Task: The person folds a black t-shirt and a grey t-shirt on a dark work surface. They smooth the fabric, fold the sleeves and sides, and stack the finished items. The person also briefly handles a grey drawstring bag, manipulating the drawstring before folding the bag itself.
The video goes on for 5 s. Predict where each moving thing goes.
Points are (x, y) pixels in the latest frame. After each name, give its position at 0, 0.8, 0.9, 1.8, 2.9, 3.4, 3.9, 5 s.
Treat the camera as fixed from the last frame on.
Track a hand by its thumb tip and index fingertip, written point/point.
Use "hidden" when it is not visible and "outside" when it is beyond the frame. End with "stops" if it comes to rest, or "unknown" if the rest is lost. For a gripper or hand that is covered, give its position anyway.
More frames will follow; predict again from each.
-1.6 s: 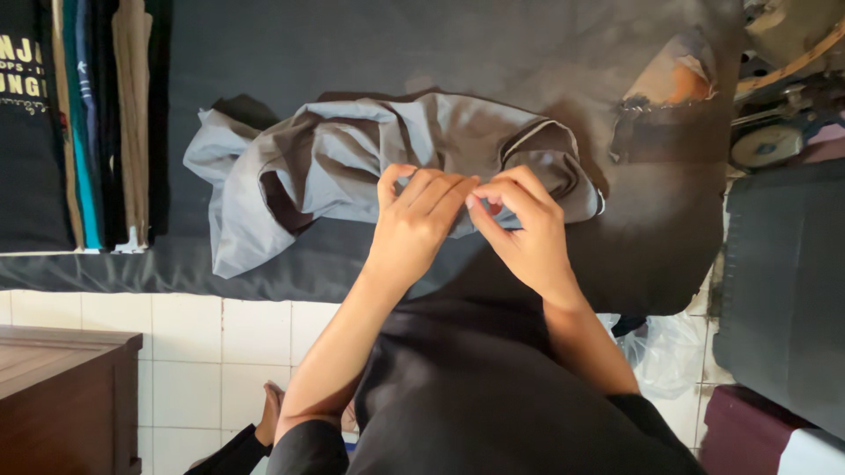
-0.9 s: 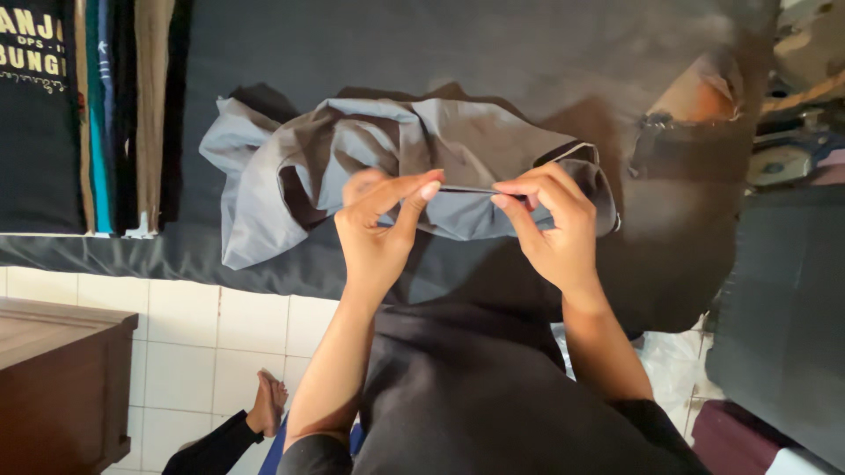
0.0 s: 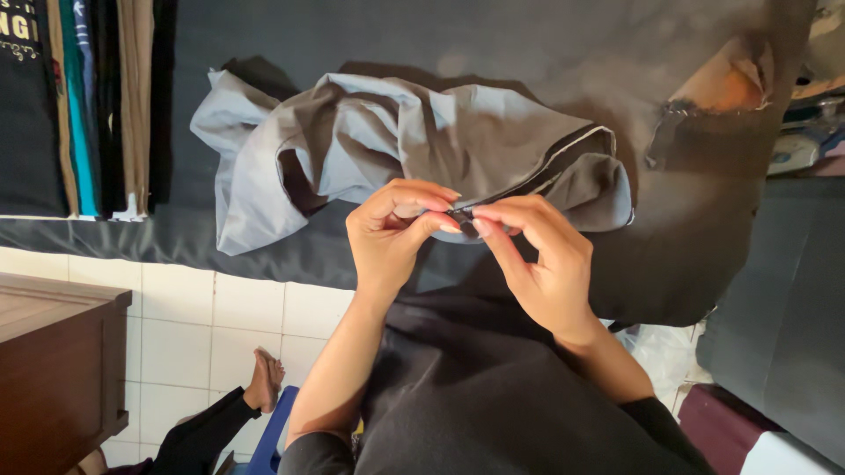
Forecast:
left hand: (449, 216)/(443, 205) (463, 209)/(466, 193) (460, 205)/(461, 192) (471, 204)/(476, 190) (479, 204)/(477, 185) (480, 205)/(482, 183) (483, 215)/(484, 186) (487, 211)/(489, 182)
right hand: (479, 221)/(483, 205) (499, 208)/(505, 201) (496, 209)/(500, 204) (503, 193)/(521, 194) (509, 200)/(523, 194) (495, 221)/(517, 209) (493, 225)/(529, 215) (508, 215)/(517, 205)

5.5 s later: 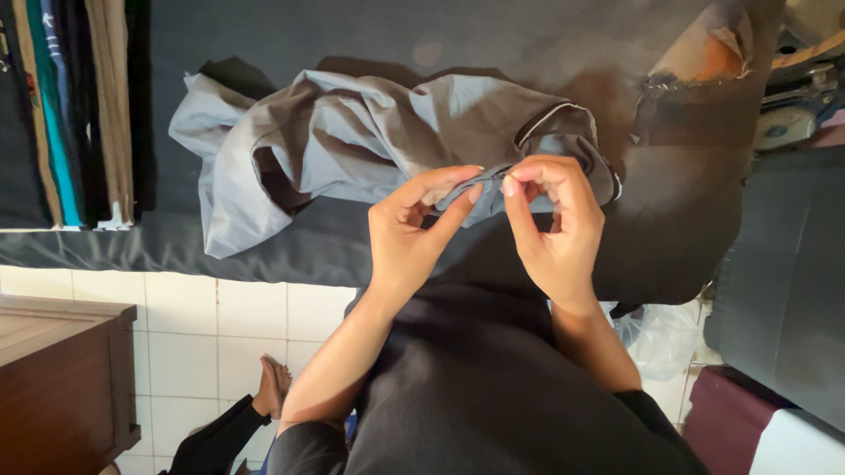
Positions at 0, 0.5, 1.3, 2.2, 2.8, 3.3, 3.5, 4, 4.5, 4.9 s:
grey fabric bag: (387, 145) (389, 148) (394, 149) (402, 145) (401, 150) (401, 149) (405, 142) (398, 148) stops
left hand: (474, 199)/(471, 170) (477, 199)/(473, 170) (466, 202)/(434, 194) (424, 194)/(449, 172) (440, 206)/(470, 185) (436, 203)/(463, 185) (438, 192)/(457, 163) (453, 205)/(472, 168) (450, 203)/(468, 176) (494, 204)/(496, 171)
right hand: (507, 183)/(520, 173) (501, 187)/(512, 177) (518, 178)/(534, 182) (487, 181)/(501, 184) (496, 177)/(519, 181) (505, 172)/(523, 181) (498, 176)/(511, 180) (492, 181)/(511, 183) (502, 178)/(517, 181) (497, 186)/(507, 186)

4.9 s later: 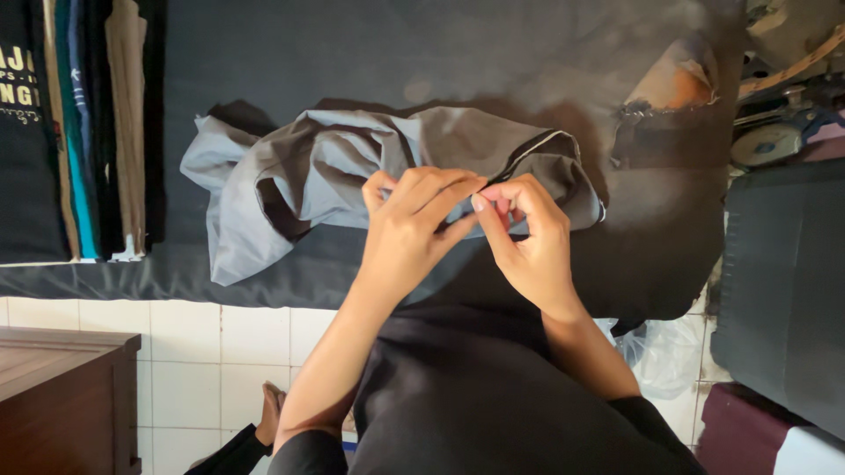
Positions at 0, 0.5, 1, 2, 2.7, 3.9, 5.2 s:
grey fabric bag: (383, 164) (380, 166) (381, 169) (382, 177) (378, 181) (429, 96) (442, 140)
left hand: (475, 216)/(475, 186) (461, 202)/(457, 186) (458, 199)/(454, 185) (486, 206)/(490, 174) (471, 211)/(478, 172) (262, 24)/outside (273, 52)/(306, 67)
right hand: (477, 199)/(487, 199) (476, 201)/(478, 182) (484, 199)/(492, 186) (487, 205)/(494, 200) (476, 208)/(488, 201) (659, 30)/outside (622, 72)/(619, 49)

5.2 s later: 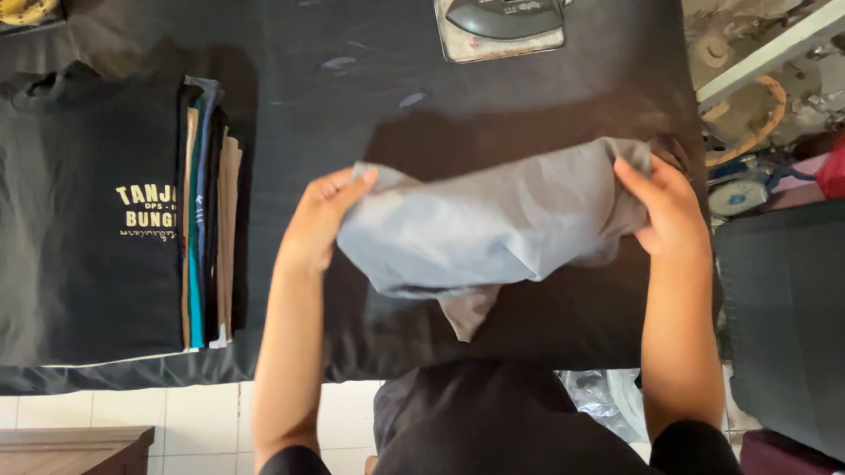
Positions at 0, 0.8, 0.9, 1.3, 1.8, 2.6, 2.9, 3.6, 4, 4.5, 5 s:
grey fabric bag: (491, 224) (486, 128) (476, 187) (482, 199) (483, 208) (486, 225) (485, 228) (485, 224) (487, 222) (486, 211) (496, 140)
left hand: (358, 169)/(379, 177) (351, 198)/(348, 203) (370, 235)/(369, 237) (350, 243)/(354, 243) (359, 262)/(360, 268) (366, 254)/(357, 242) (374, 280)/(351, 271) (362, 233)/(341, 209) (346, 270)/(381, 246) (362, 232)/(370, 227) (382, 126)/(375, 140)
right hand: (628, 165)/(621, 147) (626, 218)/(620, 198) (589, 248)/(587, 237) (615, 252)/(612, 245) (595, 281)/(604, 277) (620, 295)/(616, 298) (593, 305)/(593, 322) (597, 271)/(614, 254) (625, 301)/(594, 266) (632, 280)/(594, 255) (598, 158)/(605, 164)

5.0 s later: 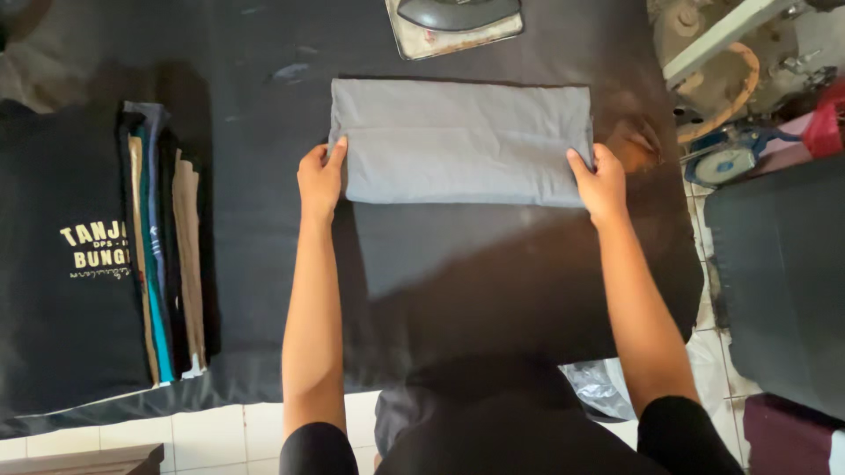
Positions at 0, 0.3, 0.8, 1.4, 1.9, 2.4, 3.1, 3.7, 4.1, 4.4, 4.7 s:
grey fabric bag: (462, 142) (466, 136) (465, 132) (460, 137) (471, 203) (405, 218) (410, 213) (405, 213) (405, 213) (412, 215) (409, 220)
left hand: (343, 140)/(339, 153) (347, 122)/(334, 134) (341, 120)/(337, 127) (421, 200)/(434, 150) (307, 209)/(299, 199) (335, 209)/(319, 181) (400, 197)/(375, 162) (372, 229)/(347, 198) (297, 243)/(268, 219) (302, 277)/(275, 268) (304, 280)/(293, 256)
right hand: (568, 152)/(577, 156) (568, 150)/(585, 153) (583, 148)/(601, 128) (534, 202)/(516, 161) (622, 174)/(627, 159) (478, 175)/(477, 157) (404, 210)/(395, 173) (417, 191)/(421, 151) (446, 160)/(458, 124) (341, 205)/(333, 171) (307, 190)/(308, 158)

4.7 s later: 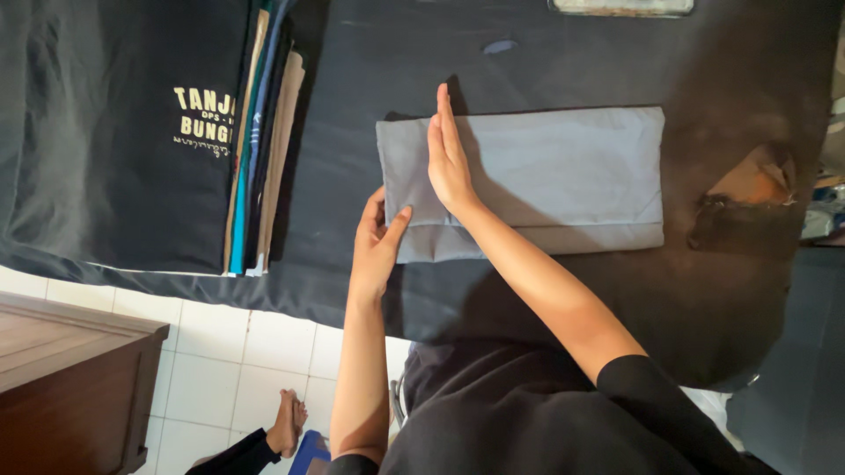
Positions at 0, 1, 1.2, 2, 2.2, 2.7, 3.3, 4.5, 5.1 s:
grey fabric bag: (523, 185) (564, 166) (561, 171) (567, 178) (566, 178) (581, 169) (582, 196) (554, 212) (559, 214)
left hand: (408, 211)/(400, 184) (546, 209)/(529, 158) (528, 200)/(534, 162) (517, 164)/(505, 120) (482, 170)/(482, 131) (535, 217)/(513, 179) (527, 182)/(545, 171) (503, 166)/(490, 174) (512, 163)/(499, 165)
right hand: (438, 121)/(444, 88) (536, 176)/(556, 142) (536, 177)/(550, 144) (489, 184)/(503, 141) (486, 175)/(516, 132) (526, 239)/(550, 195) (601, 296)/(576, 241) (657, 249)/(652, 248) (564, 142)/(564, 132)

